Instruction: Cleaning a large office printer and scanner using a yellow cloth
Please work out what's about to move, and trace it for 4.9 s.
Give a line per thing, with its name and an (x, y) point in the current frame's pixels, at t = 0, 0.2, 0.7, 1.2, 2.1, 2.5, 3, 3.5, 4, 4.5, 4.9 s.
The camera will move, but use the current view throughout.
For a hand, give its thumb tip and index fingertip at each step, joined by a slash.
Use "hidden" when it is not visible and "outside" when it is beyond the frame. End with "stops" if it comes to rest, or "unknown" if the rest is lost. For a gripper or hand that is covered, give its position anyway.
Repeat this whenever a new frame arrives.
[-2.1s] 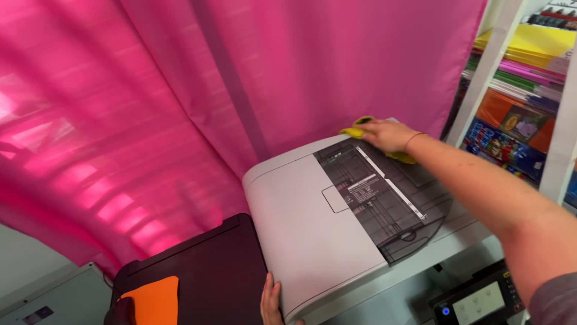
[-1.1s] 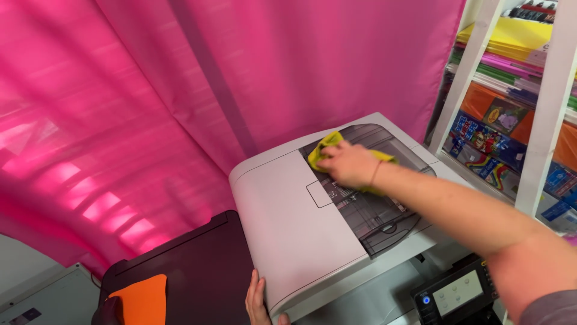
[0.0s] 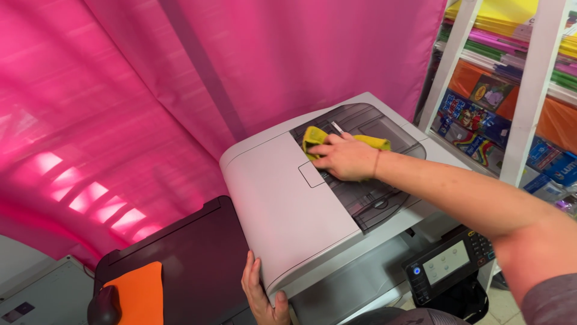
yellow cleaning cloth: (332, 144) (349, 166) (390, 169) (413, 140) (408, 136) (329, 250) (267, 276) (239, 223) (226, 190) (305, 193) (339, 189)
light gray document feeder cover: (288, 206) (288, 206) (288, 206) (291, 204) (219, 225) (223, 228) (210, 220) (206, 218) (209, 216) (220, 214) (222, 209)
left hand: (280, 292)/(256, 260) (282, 293)/(257, 261) (282, 229)/(281, 216) (335, 170)/(321, 172) (177, 194)/(210, 190) (193, 219)/(189, 183) (225, 297)/(204, 249) (221, 296)/(201, 248) (227, 289)/(205, 244) (232, 283)/(210, 241) (247, 275)/(224, 236)
right hand: (329, 169)/(314, 167) (350, 191)/(336, 194) (402, 189)/(380, 189) (408, 152)/(394, 149) (404, 150)/(384, 142) (343, 289)/(305, 278) (243, 257)/(230, 227) (213, 208)/(209, 185) (207, 168)/(204, 148) (277, 185)/(253, 178) (349, 189)/(308, 186)

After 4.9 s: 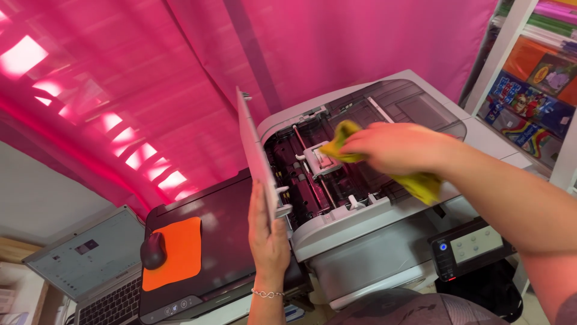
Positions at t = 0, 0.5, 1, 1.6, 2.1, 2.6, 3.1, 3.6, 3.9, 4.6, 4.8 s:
yellow cleaning cloth: (370, 155) (456, 174) (453, 177) (460, 154) (419, 90) (470, 175) (491, 157) (485, 167) (482, 181) (423, 163) (415, 174)
light gray document feeder cover: (259, 162) (316, 167) (315, 171) (315, 165) stops
translucent dark paper feed tray: (398, 125) (398, 125) (398, 125) (398, 125) (398, 125) (398, 125) (398, 125) (398, 125) (397, 125) (376, 94) (376, 93)
left hand: (278, 220)/(259, 187) (357, 214)/(347, 189) (369, 214)/(364, 189) (361, 220)/(352, 191) (362, 219)/(354, 193) (361, 216)/(352, 189) (359, 216)/(351, 195) (351, 218)/(346, 202) (351, 215)/(345, 202) (336, 187)/(320, 154) (395, 161)/(386, 118)
right hand: (379, 154)/(339, 152) (468, 192)/(450, 168) (459, 191)/(441, 172) (466, 170)/(442, 155) (409, 98)/(401, 81) (458, 197)/(447, 183) (483, 158)/(471, 150) (479, 159)/(463, 146) (463, 150)/(458, 133) (415, 130)/(417, 101) (415, 129)/(401, 115)

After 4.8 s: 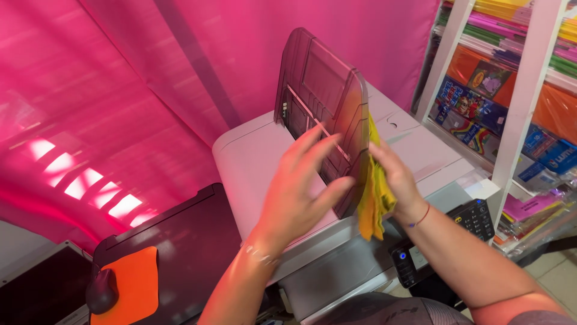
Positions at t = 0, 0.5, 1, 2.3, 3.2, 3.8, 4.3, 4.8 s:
yellow cleaning cloth: (374, 185) (317, 37) (384, 201) (311, 114) (342, 107) (406, 125) (389, 190) (410, 214)
translucent dark paper feed tray: (323, 116) (323, 103) (315, 121) (306, 127) (311, 129) (313, 125) (315, 113) (349, 141)
left hand: (350, 180)/(338, 136) (366, 181)/(348, 147) (349, 211)/(325, 180) (338, 211)/(320, 187) (344, 214)/(323, 188) (345, 208)/(325, 183) (345, 200)/(326, 175) (374, 201)/(363, 177)
right hand: (370, 141)/(356, 127) (340, 122)/(331, 108) (353, 181)/(332, 169) (305, 126)/(297, 124) (337, 104)/(322, 103) (400, 130)/(398, 123) (362, 207)/(345, 197) (380, 233)/(372, 227)

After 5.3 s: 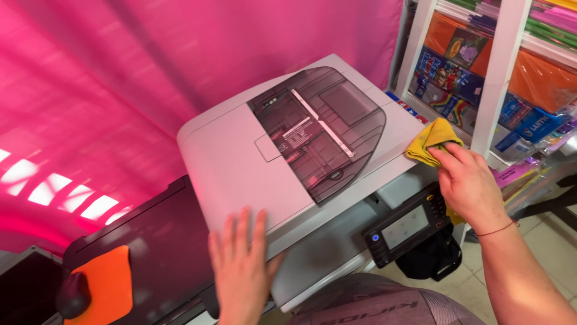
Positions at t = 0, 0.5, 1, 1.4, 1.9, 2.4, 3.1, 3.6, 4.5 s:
yellow cleaning cloth: (436, 149) (436, 136) (397, 70) outside (202, 1) (202, 72) (217, 117) outside (255, 112)
light gray document feeder cover: (243, 173) (239, 164) (203, 109) outside hidden hidden hidden hidden hidden
translucent dark paper feed tray: (319, 129) (317, 116) (305, 44) outside hidden hidden hidden hidden hidden
large gray scanner lid: (302, 149) (299, 143) (297, 81) (259, 37) (238, 34) stops
left hand: (285, 255)/(262, 212) (253, 250)/(207, 228) (164, 157)/(120, 135) (69, 15)/(56, 17) (111, 70)/(74, 60) (254, 150)/(238, 137) (245, 213)/(243, 200) stops
right hand: (444, 170)/(431, 151) (434, 165)/(434, 144) (394, 102)/(391, 74) outside (211, 44)/(205, 38) (215, 93)/(198, 88) (228, 127)/(210, 127) outside (255, 132)/(249, 132)

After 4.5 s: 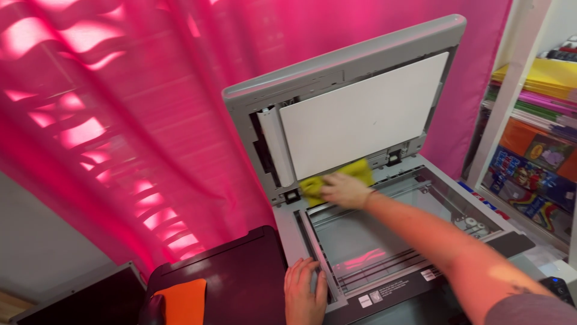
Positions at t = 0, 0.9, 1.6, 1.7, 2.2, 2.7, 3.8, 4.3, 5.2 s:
yellow cleaning cloth: (334, 182) (399, 182) (434, 192) (446, 196) (401, 264) (357, 230) (382, 245) (389, 249) (325, 227)
left hand: (322, 275)/(319, 264) (305, 272)/(295, 258) (293, 272)/(284, 258) (295, 271)/(285, 257) (296, 281)/(293, 263) (304, 284)/(297, 267) (310, 286)/(301, 269) stops
right hand: (331, 200)/(326, 199) (374, 183)/(381, 174) (419, 188)/(420, 181) (426, 196)/(430, 184) (397, 277)/(375, 266) (348, 232)/(341, 227) (374, 243)/(365, 240) (383, 250)/(372, 246) (321, 224)/(313, 223)

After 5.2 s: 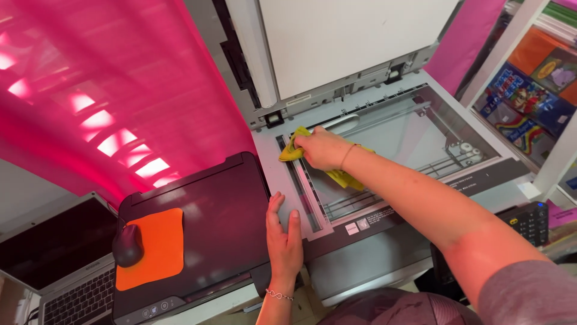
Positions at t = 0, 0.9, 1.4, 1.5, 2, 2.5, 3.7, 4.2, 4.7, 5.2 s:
yellow cleaning cloth: (311, 153) (421, 187) (484, 151) (463, 156) (416, 133) (430, 97) (484, 198) (315, 250) (255, 162) (256, 159)
left hand: (293, 214)/(283, 197) (296, 216)/(285, 198) (295, 216)/(284, 199) (294, 215)/(283, 199) (290, 216)/(281, 199) (291, 218)/(285, 202) (291, 222)/(287, 206) (244, 230)/(260, 201) (237, 238)/(255, 211) (252, 239)/(261, 215)
right hand: (307, 151)/(297, 149) (410, 194)/(411, 197) (469, 146)/(470, 140) (452, 150)/(437, 150) (400, 137)/(388, 132) (416, 92)/(416, 79) (471, 205)/(480, 214) (316, 271)/(303, 256) (250, 166)/(239, 165) (243, 172)/(235, 169)

